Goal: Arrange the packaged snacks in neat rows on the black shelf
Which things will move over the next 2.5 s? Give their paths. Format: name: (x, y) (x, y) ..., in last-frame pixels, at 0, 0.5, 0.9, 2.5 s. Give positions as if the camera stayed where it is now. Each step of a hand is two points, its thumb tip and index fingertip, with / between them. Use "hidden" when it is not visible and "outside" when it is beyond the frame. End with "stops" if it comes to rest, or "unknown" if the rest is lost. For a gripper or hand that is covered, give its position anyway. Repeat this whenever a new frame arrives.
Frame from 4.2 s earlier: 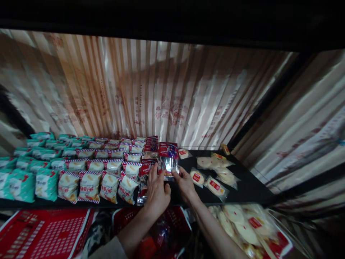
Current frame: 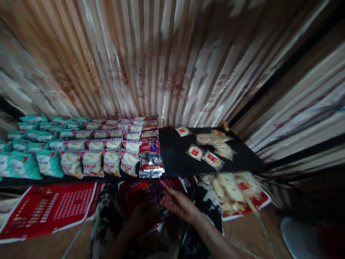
red and silver snack pouch: (155, 200) (166, 192) (169, 150) (149, 120)
left hand: (155, 207)/(158, 203) (159, 194)/(162, 192) (156, 164)/(157, 153) (151, 129)/(151, 127)
right hand: (166, 186)/(164, 194) (176, 204)/(169, 195) (171, 154)/(170, 152) (151, 121)/(154, 119)

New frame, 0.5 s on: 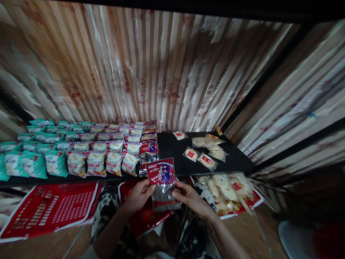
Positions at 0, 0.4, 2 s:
red and silver snack pouch: (163, 183) (166, 148) (149, 124)
left hand: (157, 186)/(160, 186) (155, 161)/(155, 151) (150, 132)/(150, 130)
right hand: (172, 193)/(166, 188) (167, 151)/(167, 151) (150, 125)/(152, 124)

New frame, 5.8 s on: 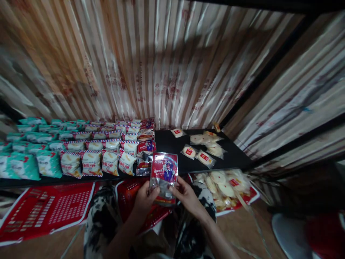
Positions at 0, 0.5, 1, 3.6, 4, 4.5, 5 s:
red and silver snack pouch: (164, 178) (157, 145) (147, 132) stops
red and silver snack pouch: hidden hidden hidden (154, 206) (153, 202) (154, 207) (157, 198)
left hand: (159, 188)/(159, 185) (155, 171)/(156, 157) (152, 159)/(150, 146) unknown
right hand: (171, 187)/(167, 178) (159, 145)/(163, 137) (149, 135)/(152, 125) (157, 209)/(159, 211) (163, 215)/(157, 215) (162, 213)/(158, 216) (168, 179)/(163, 179)

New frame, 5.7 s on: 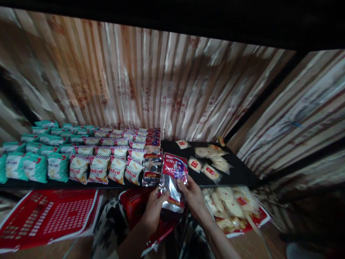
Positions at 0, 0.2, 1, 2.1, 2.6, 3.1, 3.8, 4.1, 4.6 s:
red and silver snack pouch: (173, 182) (170, 166) (153, 151) stops
red and silver snack pouch: hidden hidden hidden hidden (165, 212) (162, 216) (170, 203) (174, 195) (177, 171)
left hand: (168, 190)/(169, 183) (161, 188)/(156, 175) (157, 182)/(157, 166) (164, 200)/(171, 193) (161, 224)/(165, 222) (156, 230)/(160, 223) (162, 207)/(161, 208) (167, 199)/(167, 201) (162, 190)/(161, 176)
right hand: (178, 179)/(177, 176) (173, 164)/(174, 162) (156, 154)/(156, 148) (174, 179)/(171, 177) unknown

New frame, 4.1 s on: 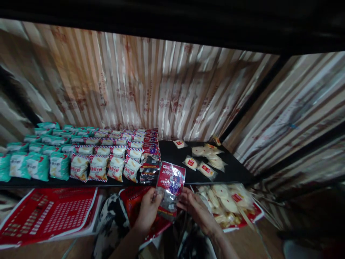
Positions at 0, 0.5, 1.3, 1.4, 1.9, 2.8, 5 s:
red and silver snack pouch: (169, 189) (172, 167) (152, 149) (151, 149) (152, 149) (151, 144) (151, 145)
left hand: (163, 193)/(163, 195) (158, 185)/(157, 172) (156, 176)/(158, 163) (155, 175)/(157, 163) (157, 170)/(156, 160) (157, 162)/(154, 154) (152, 231)/(154, 216)
right hand: (185, 193)/(176, 190) (176, 171)/(177, 168) (156, 153)/(159, 144) (156, 153)/(158, 145) (155, 151)/(158, 144) (154, 146)/(155, 141) (169, 225)/(163, 232)

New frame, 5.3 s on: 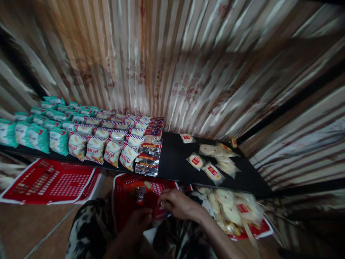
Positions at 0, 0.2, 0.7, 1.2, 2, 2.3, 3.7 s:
red and silver snack pouch: (158, 214) (163, 210) (169, 177) (169, 155) (153, 141) (153, 140) (154, 136)
right hand: (165, 204)/(158, 210) (169, 192)/(163, 196) (188, 170)/(184, 163) (171, 156)/(172, 153) (155, 141)/(160, 132) (155, 141)/(159, 132) (149, 138)/(148, 136)

